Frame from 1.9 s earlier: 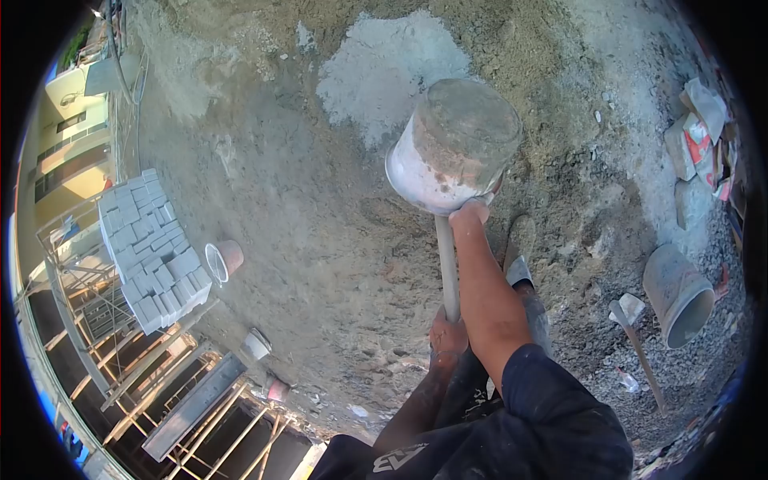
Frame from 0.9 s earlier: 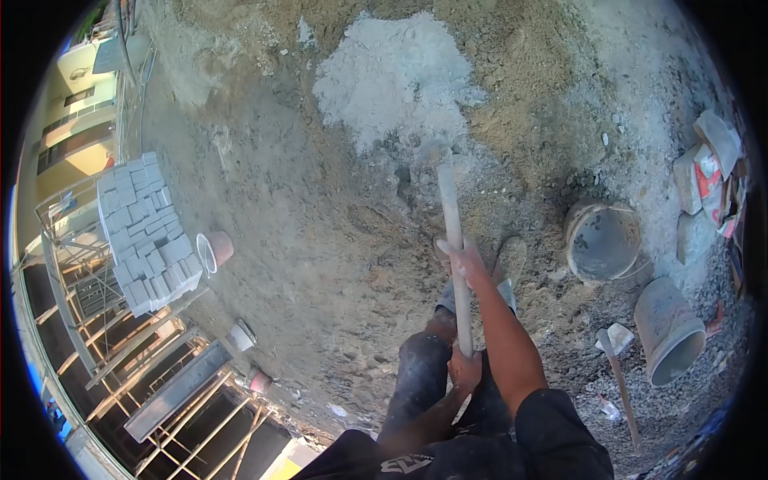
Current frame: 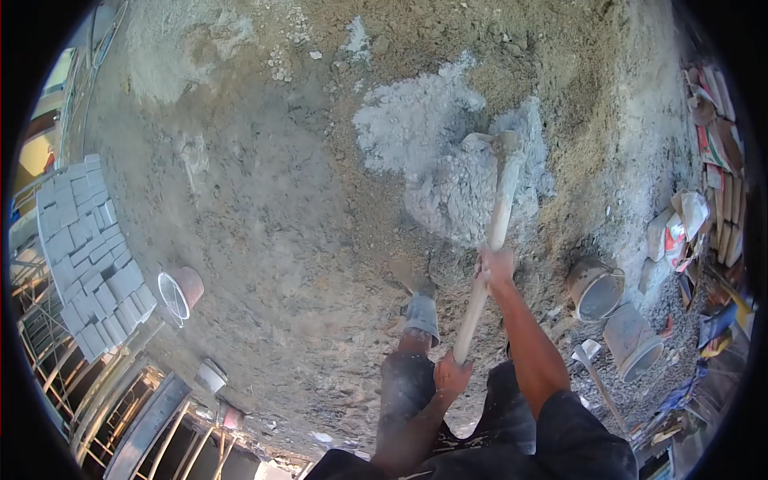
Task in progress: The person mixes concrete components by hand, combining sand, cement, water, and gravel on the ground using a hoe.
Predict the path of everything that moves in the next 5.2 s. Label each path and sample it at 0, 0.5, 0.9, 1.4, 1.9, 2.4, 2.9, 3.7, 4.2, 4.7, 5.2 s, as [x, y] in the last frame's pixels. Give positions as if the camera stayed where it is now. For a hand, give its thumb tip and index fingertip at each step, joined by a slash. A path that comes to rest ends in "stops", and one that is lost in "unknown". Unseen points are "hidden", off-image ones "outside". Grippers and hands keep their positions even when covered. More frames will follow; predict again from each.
hoe with long wooden handle: [498, 228] [455, 173] [460, 155] [476, 234] [524, 155] [552, 213] [518, 248] [511, 286] [535, 148] [522, 226] [501, 218]
left hand: [471, 353]/[458, 345] [501, 302]/[496, 309] [472, 300]/[458, 298] [479, 355]/[464, 352] [491, 275]/[477, 268] [475, 323]/[463, 310] [455, 374]/[447, 368] [430, 402]/[421, 392] [510, 233]/[494, 226] [457, 346]/[442, 335] [492, 336]/[478, 332]
right hand: [481, 236]/[483, 243] [446, 178]/[457, 179] [446, 175]/[450, 179] [463, 251]/[465, 256] [506, 154]/[507, 165] [533, 219]/[537, 222] [501, 247]/[513, 249] [499, 287]/[510, 287] [531, 123]/[533, 131] [500, 236]/[510, 231] [490, 221]/[506, 215]

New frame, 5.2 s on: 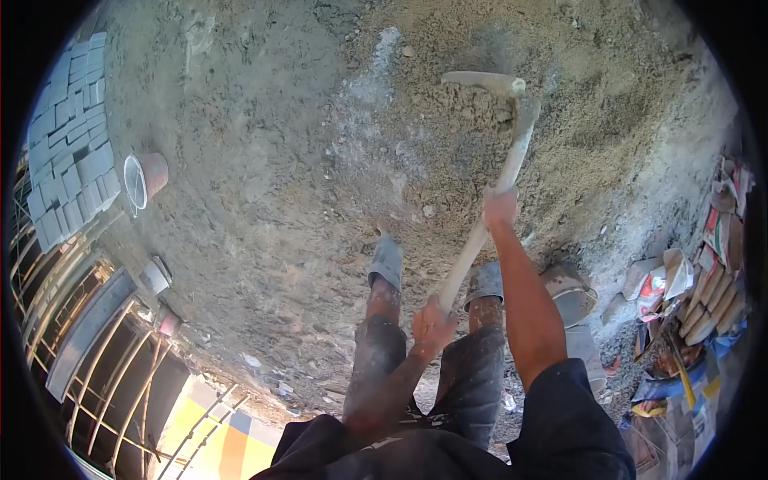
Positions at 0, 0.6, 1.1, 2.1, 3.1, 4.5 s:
hoe with long wooden handle: [502, 190] [404, 134] [455, 134] [455, 234] [510, 288] [393, 318]
left hand: [452, 313]/[439, 303] [429, 244]/[413, 243] [441, 285]/[425, 277] [369, 346]/[356, 331] [382, 302]/[385, 285] [298, 363]/[294, 358]
right hand: [488, 189]/[506, 191] [394, 119]/[412, 112] [438, 146]/[457, 141] [439, 239]/[450, 243] [496, 278]/[497, 278] [418, 291]/[418, 293]

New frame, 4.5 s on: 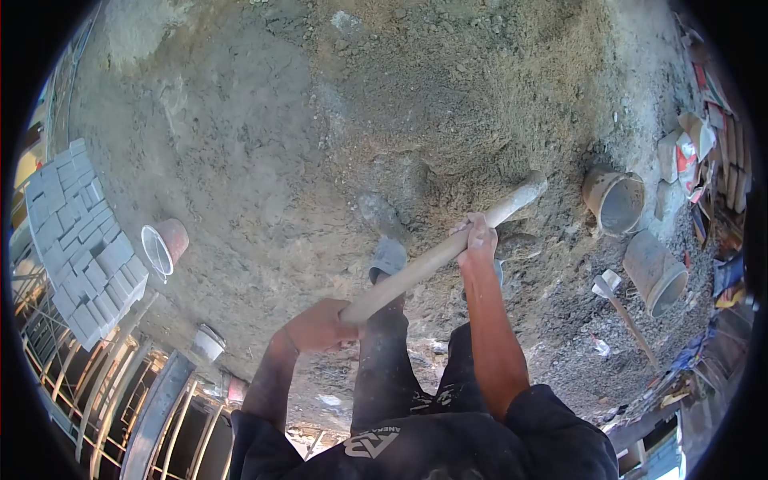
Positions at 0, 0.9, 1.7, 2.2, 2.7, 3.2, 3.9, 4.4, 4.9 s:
hoe with long wooden handle: [456, 244] [345, 173] [518, 132] [449, 143] [503, 214] [462, 148] [456, 209] [403, 208] [435, 196]
left hand: [363, 332]/[358, 331] [423, 254]/[424, 260] [460, 294]/[457, 293] [434, 295]/[430, 295] [479, 330]/[475, 332] [448, 273]/[443, 274] [448, 328]/[445, 331] [350, 335]/[345, 327] [436, 322]/[429, 318]
right hand: [472, 214]/[472, 217] [338, 169]/[347, 167] [490, 142]/[507, 146] [427, 171]/[445, 166] [486, 224]/[498, 222] [454, 144]/[469, 146] [442, 203]/[449, 207] [379, 223]/[387, 221] [423, 206]/[431, 212]

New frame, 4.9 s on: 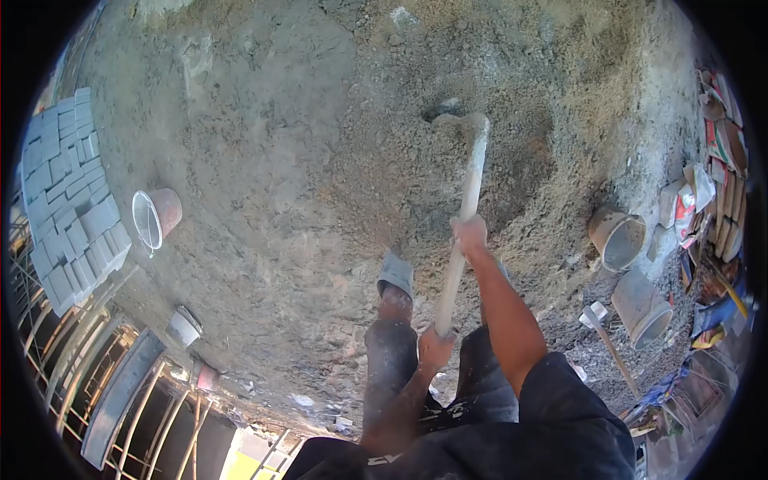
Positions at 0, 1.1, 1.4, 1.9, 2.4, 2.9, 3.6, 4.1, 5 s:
hoe with long wooden handle: [468, 211] [485, 207] [491, 282] [507, 208] [523, 295] [544, 295] [556, 345] [491, 323] [552, 342]
left hand: [454, 335]/[445, 331] [456, 329]/[444, 322] [435, 383]/[425, 372] [497, 315]/[485, 308] [455, 364]/[446, 353] [485, 370]/[476, 362] [482, 376]/[478, 365] [463, 369]/[460, 367] [343, 410]/[337, 408]
right hand: [454, 219]/[460, 226] [483, 212]/[483, 220] [486, 284]/[485, 289] [514, 208]/[514, 213] [528, 297]/[525, 301] [554, 298]/[550, 303] [583, 367]/[578, 365] [484, 340]/[479, 341] [575, 376]/[570, 372]

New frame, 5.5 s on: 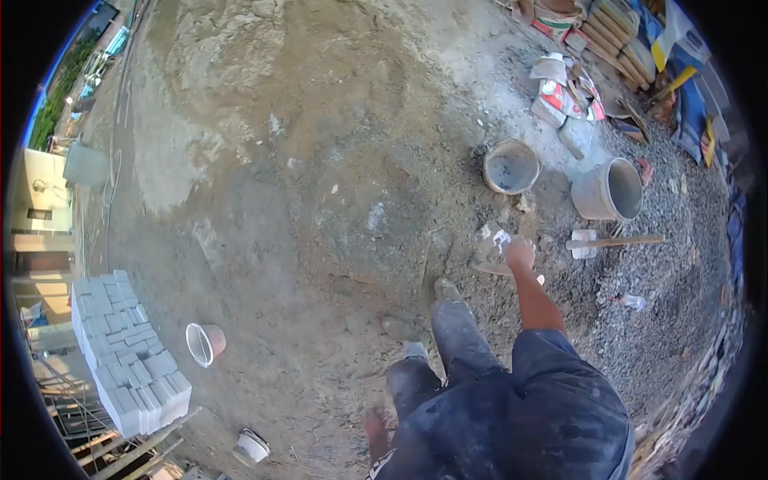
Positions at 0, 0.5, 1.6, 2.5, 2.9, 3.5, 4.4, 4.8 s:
cement-stained bucket with wire handle: [511, 167] [511, 167] [416, 230] [127, 262] [92, 297] [86, 246] [84, 168] [91, 136]
hoe with long wooden handle: [504, 266] [503, 283] hidden hidden hidden hidden hidden hidden
left hand: [376, 411]/[380, 410] [396, 469]/[393, 470] [331, 439]/[339, 441] [135, 335]/[144, 334] [92, 318]/[98, 313] [80, 262]/[85, 261] [86, 190]/[88, 192] [99, 214]/[99, 216]
right hand: [507, 242]/[515, 242] [505, 193]/[505, 193] [435, 201]/[431, 210] [129, 264]/[136, 264] [95, 278]/[98, 279] [91, 234]/[95, 237] [82, 165]/[82, 164] [86, 129]/[87, 129]

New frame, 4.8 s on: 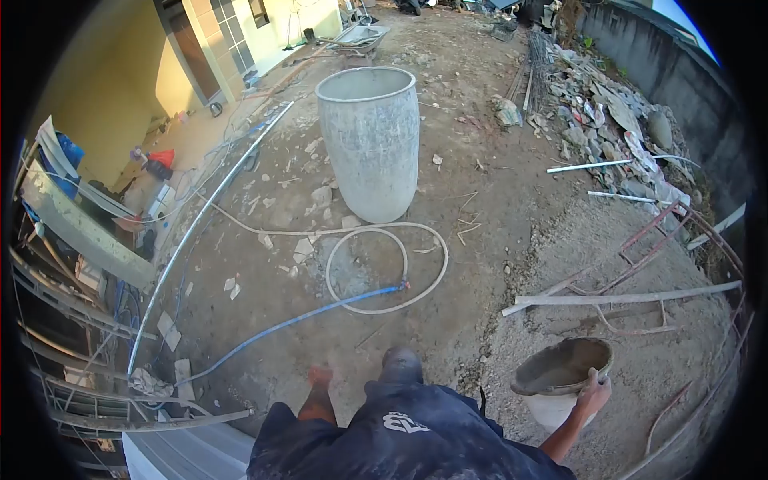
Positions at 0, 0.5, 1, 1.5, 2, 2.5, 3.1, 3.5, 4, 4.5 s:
cement-stained bucket with wire handle: [560, 378] [469, 73] [358, 79] [373, 162] [378, 195] [367, 179] [361, 148] [358, 75] [340, 68] [330, 164]
left hand: [328, 372]/[323, 373] [367, 231]/[356, 235] [359, 111]/[345, 124] [372, 116]/[357, 126] [370, 111]/[360, 124] [368, 108]/[361, 123] [366, 115]/[355, 122] [357, 138]/[356, 143] [507, 250]/[512, 246] [544, 286]/[549, 285]
right hand: [594, 369]/[594, 383] [505, 73]/[510, 80] [369, 67]/[379, 66] [380, 166]/[381, 166] [389, 189]/[388, 187] [368, 178]/[367, 180] [365, 151]/[369, 151] [341, 54]/[349, 55] outside [270, 55]/[279, 66]

